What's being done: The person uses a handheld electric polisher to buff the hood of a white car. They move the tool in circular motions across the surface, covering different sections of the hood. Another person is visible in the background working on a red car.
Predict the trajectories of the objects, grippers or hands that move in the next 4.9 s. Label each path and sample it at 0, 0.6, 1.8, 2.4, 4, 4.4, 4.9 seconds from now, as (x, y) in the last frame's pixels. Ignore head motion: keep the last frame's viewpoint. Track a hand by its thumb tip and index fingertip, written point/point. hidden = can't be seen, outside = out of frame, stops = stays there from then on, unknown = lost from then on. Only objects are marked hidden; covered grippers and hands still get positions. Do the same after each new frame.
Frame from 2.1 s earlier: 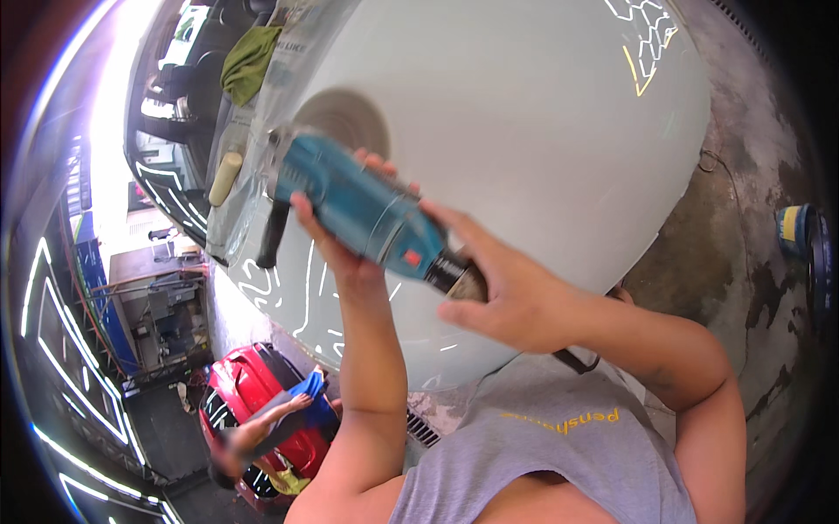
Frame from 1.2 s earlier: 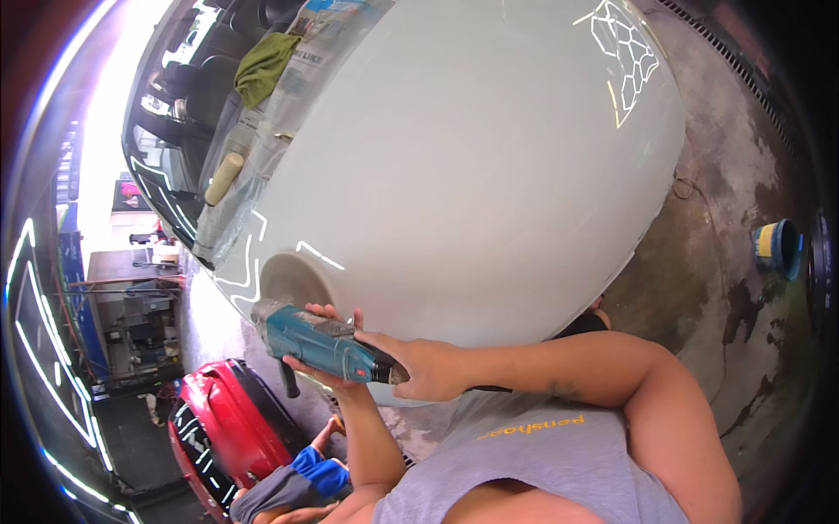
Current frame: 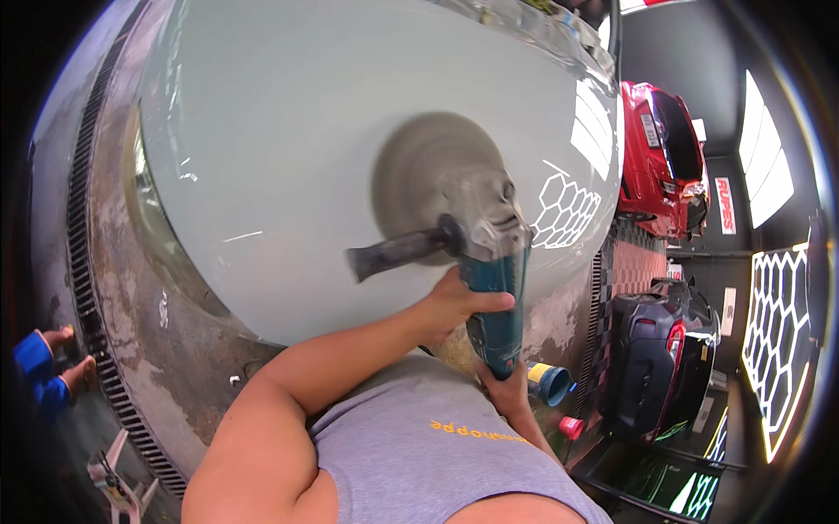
teal electric rotary polisher: (485, 255) (553, 220) (423, 177) (555, 273) (499, 324) (518, 320) (463, 324)
left hand: (510, 297)/(508, 268) (577, 240)/(567, 239) (426, 198)/(444, 176) (573, 294)/(563, 286) (474, 342)/(462, 327) (508, 333)/(497, 321) (443, 350)/(425, 335)
right hand: (475, 363)/(485, 351) (526, 319)/(530, 315) (441, 326)/(486, 264) (511, 353)/(518, 354) (517, 374)/(510, 344) (513, 370)/(511, 343) (491, 368)/(484, 339)

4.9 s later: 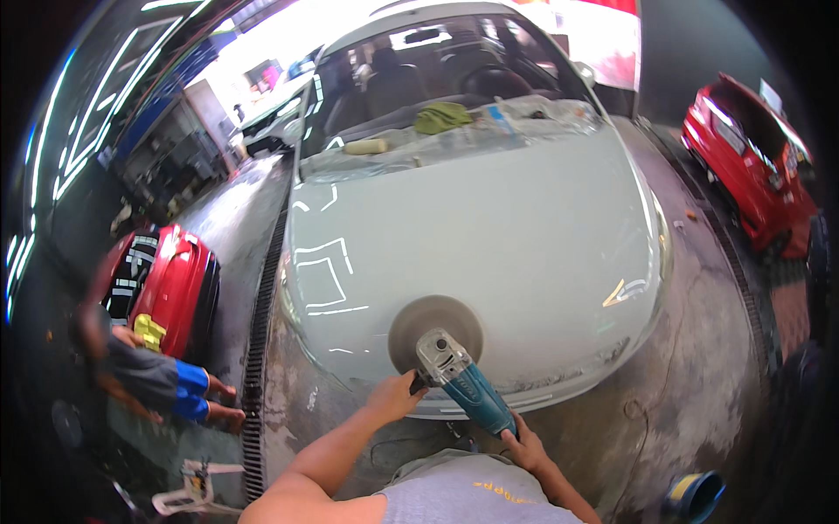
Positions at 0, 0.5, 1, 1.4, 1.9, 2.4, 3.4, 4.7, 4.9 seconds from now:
teal electric rotary polisher: (460, 379) (455, 385) (534, 380) (528, 389) (474, 378) (561, 381) (575, 382) (532, 368) (581, 365)
left hand: (426, 390)/(417, 378) (418, 400)/(409, 392) (493, 394)/(490, 383) (477, 400)/(478, 392) (428, 400)/(424, 388) (506, 387)/(508, 379) (574, 388)/(576, 366) (506, 384)/(499, 364) (556, 377)/(547, 355)
right hand: (504, 433)/(513, 410) (491, 443)/(511, 407) (537, 444)/(549, 438) (540, 445)/(550, 440) (505, 436)/(519, 425) (548, 444)/(552, 444) (528, 433)/(528, 430) (550, 427)/(559, 414) (582, 424)/(586, 416)

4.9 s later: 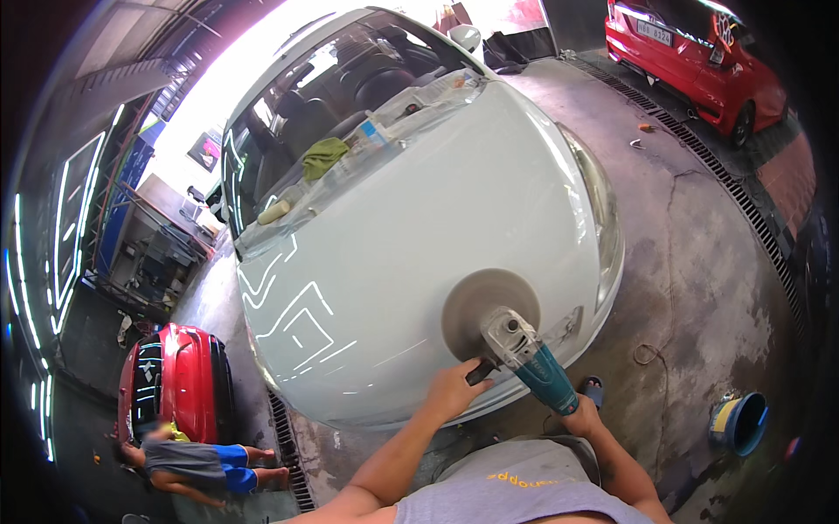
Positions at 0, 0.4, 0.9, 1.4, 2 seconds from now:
teal electric rotary polisher: (527, 356) (582, 306) (561, 269) (567, 201) (549, 291)
left hand: (490, 383)/(479, 361) (557, 323)/(540, 300) (538, 296)/(519, 285) (529, 209)/(519, 204) (506, 310)/(495, 298)
right hand: (552, 414)/(558, 402) (604, 373)/(607, 369) (616, 334)/(617, 326) (629, 251)/(617, 266) (607, 348)/(599, 337)

